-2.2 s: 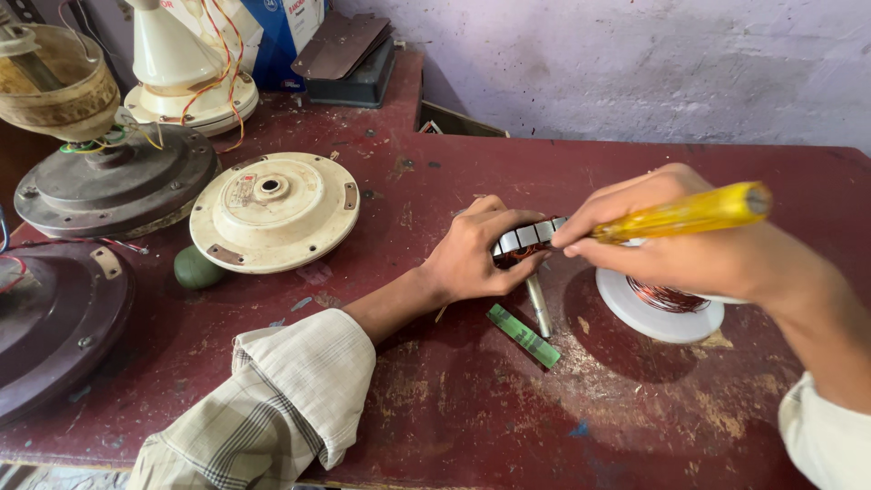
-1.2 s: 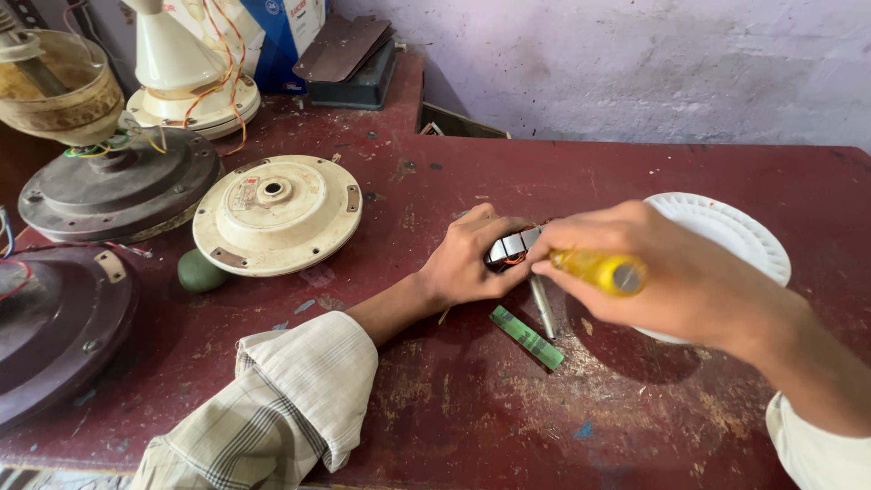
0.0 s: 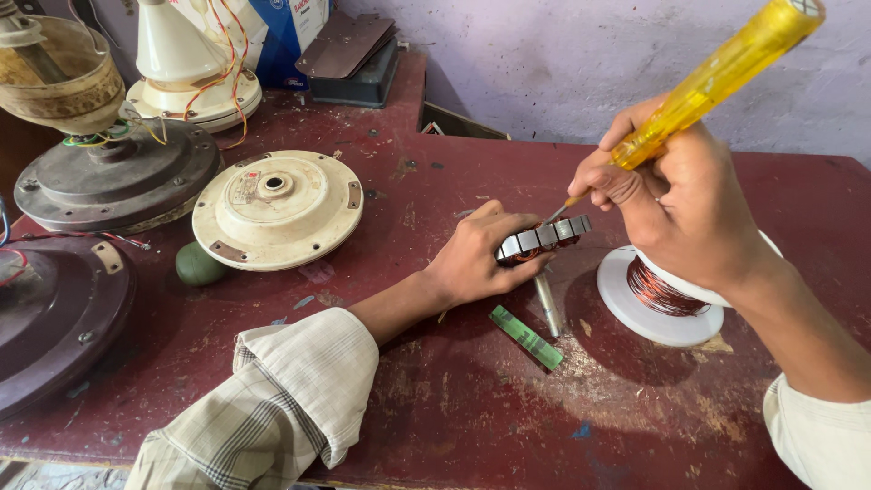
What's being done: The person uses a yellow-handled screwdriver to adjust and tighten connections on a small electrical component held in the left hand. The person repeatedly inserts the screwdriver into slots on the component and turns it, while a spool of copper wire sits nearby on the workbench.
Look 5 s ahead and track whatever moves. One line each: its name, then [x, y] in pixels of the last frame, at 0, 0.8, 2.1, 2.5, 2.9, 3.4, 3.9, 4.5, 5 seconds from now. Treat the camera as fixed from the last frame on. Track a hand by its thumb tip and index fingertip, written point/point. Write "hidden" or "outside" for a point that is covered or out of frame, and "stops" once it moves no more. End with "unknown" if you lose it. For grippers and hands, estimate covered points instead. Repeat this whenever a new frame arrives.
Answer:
yellow-handled screwdriver: [667, 120] [567, 182] [664, 117] [680, 101] [645, 102] [674, 143] [614, 209] [560, 230] [512, 244]
fan stator with copper windings and shaft: [543, 240] [525, 245] [553, 237] [551, 240] [552, 240] [551, 241] [541, 246] [525, 250] [533, 262]
left hand: [540, 262]/[542, 224] [538, 262]/[536, 222] [542, 260]/[540, 218] [540, 264]/[535, 223] [541, 264]/[537, 225] [543, 268]/[537, 220] [546, 264]/[539, 231] [541, 265]/[533, 236] [535, 272]/[528, 248]
right hand: [592, 172]/[607, 156] [529, 214]/[523, 217] [599, 168]/[597, 180] [614, 145]/[606, 153] [583, 154]/[580, 172] [595, 193]/[596, 201] [571, 235]/[578, 231] [573, 236]/[555, 244] [537, 238]/[524, 233]

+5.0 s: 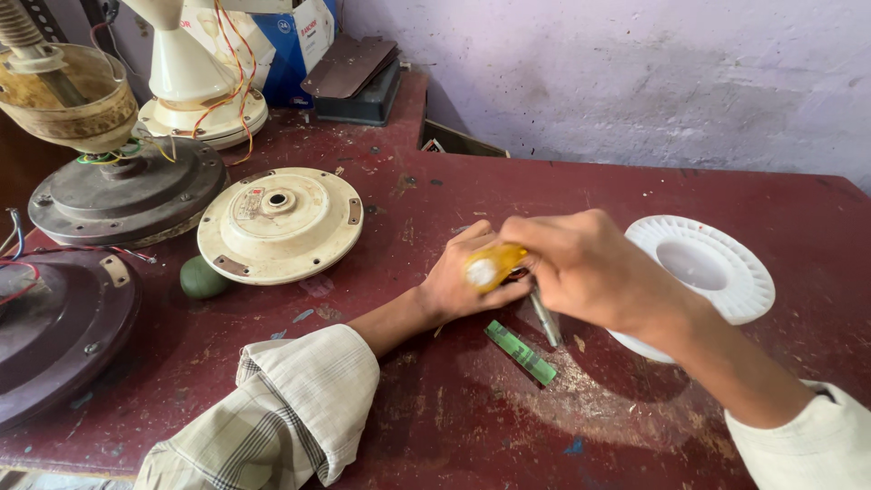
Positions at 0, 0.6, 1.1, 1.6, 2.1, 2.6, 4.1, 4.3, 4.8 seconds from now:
yellow-handled screwdriver: [501, 260] [473, 238] [690, 108] [673, 130] [682, 235] [664, 226] [666, 136] [646, 132] [574, 203]
fan stator with copper windings and shaft: [524, 276] [501, 264] [523, 250] [522, 252] [519, 251] [519, 253] [520, 252] [519, 251] [513, 256]
left hand: [526, 286]/[518, 263] [531, 269]/[511, 244] [527, 266]/[522, 241] [523, 269]/[522, 238] stops
right hand: [526, 254]/[512, 249] [511, 236]/[511, 237] [595, 157]/[596, 157] [604, 175]/[609, 170] [593, 263]/[608, 258] [587, 258]/[605, 251] [595, 179]/[623, 99] [583, 182]/[593, 105] [540, 226]/[531, 236]

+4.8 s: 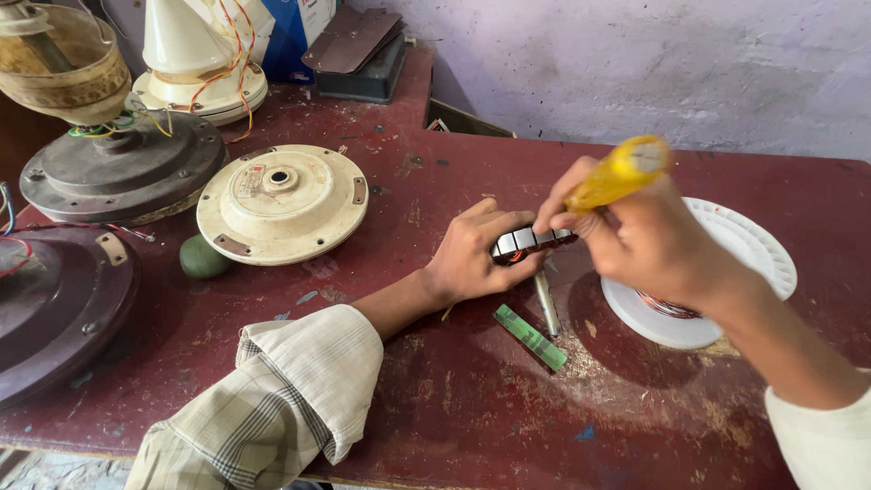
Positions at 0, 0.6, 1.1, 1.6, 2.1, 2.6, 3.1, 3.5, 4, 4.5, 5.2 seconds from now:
yellow-handled screwdriver: [602, 185] [584, 191] [590, 184] [584, 185] [586, 188] [603, 169] [625, 154] [624, 180] stops
right hand: [564, 209]/[554, 219] [559, 220]/[549, 222] [556, 214]/[555, 219] [551, 214]/[549, 219] [549, 214]/[548, 221] [555, 206]/[556, 213] [560, 198]/[565, 203] [579, 213]/[569, 215] stops

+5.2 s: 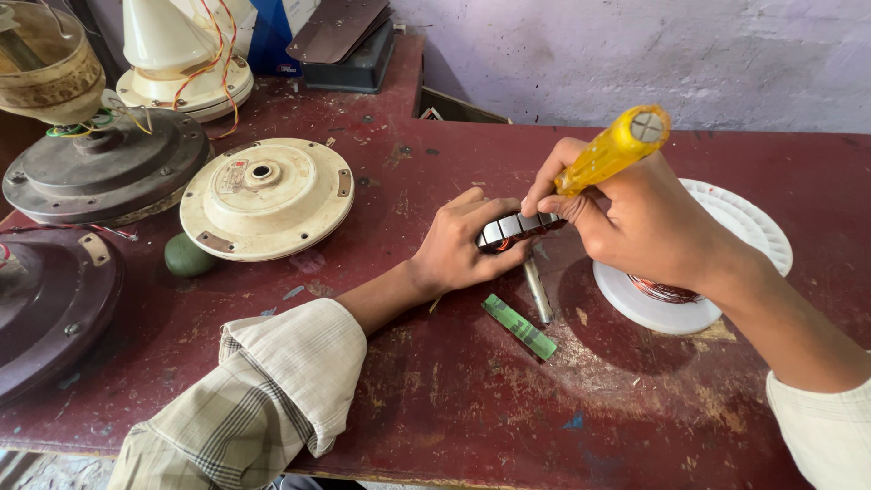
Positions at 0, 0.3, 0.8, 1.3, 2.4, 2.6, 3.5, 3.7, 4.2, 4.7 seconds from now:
yellow-handled screwdriver: [596, 163] [619, 151] [614, 148] [598, 147] [523, 286] [540, 281] [593, 291] [558, 271] stops
fan stator with copper windings and shaft: [519, 227] [523, 225] [523, 227] [522, 227] [531, 219] [531, 219] [537, 220] stops
green strip: [520, 327] [520, 327] [520, 327] [520, 327] [520, 327] [520, 327] [520, 327] [520, 327] [495, 315] [556, 284]
right hand: [549, 201]/[542, 202] [546, 198]/[546, 198] [548, 204]/[549, 202] [544, 193]/[544, 197] [550, 302]/[551, 297] [568, 296]/[575, 302] [631, 329]/[644, 309] [551, 335]/[564, 299] [489, 322]/[484, 299] [559, 277]/[546, 275]

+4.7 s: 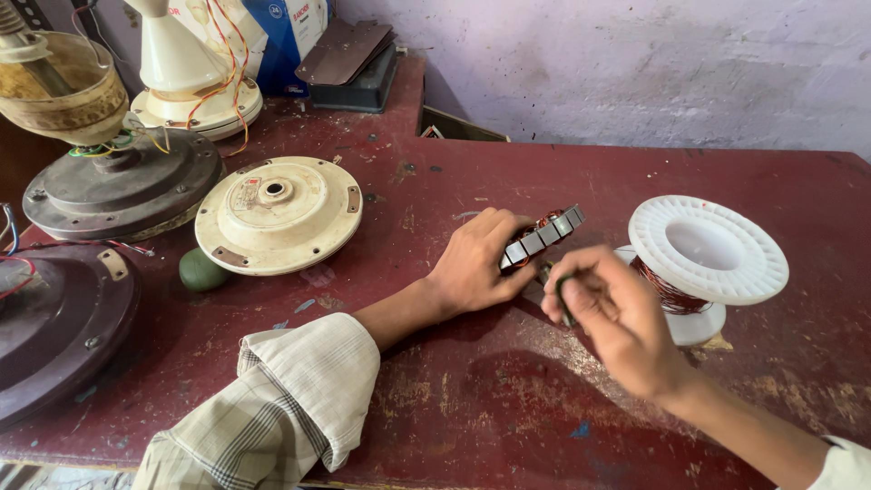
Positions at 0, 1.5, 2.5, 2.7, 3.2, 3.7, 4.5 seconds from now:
green strip: [562, 297] [580, 229] [589, 250] [578, 241] [593, 258] stops
right hand: [565, 289]/[553, 288] [566, 244]/[573, 198] [577, 246]/[576, 222] [574, 240]/[568, 219] [572, 245]/[567, 226] [575, 239]/[575, 223] [576, 239]/[577, 219]

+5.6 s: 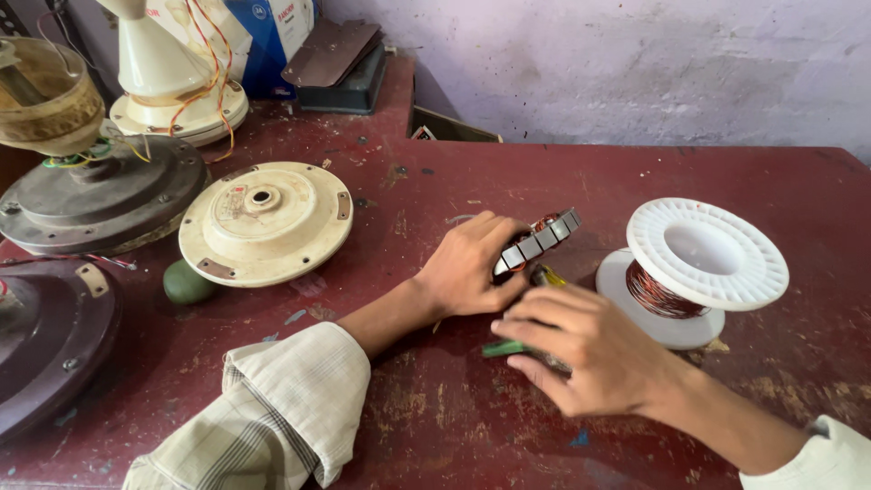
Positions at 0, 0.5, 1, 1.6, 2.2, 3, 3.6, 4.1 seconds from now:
yellow-handled screwdriver: [554, 279] [567, 283] [575, 281] [756, 384] [658, 302] [736, 381] [706, 373] [690, 376]
right hand: [517, 355]/[505, 337] [583, 313]/[589, 292] [605, 309]/[605, 289] [744, 327]/[678, 313] [622, 286]/[594, 300] [669, 302]/[629, 294] [619, 290]/[586, 282] [595, 301]/[574, 285]

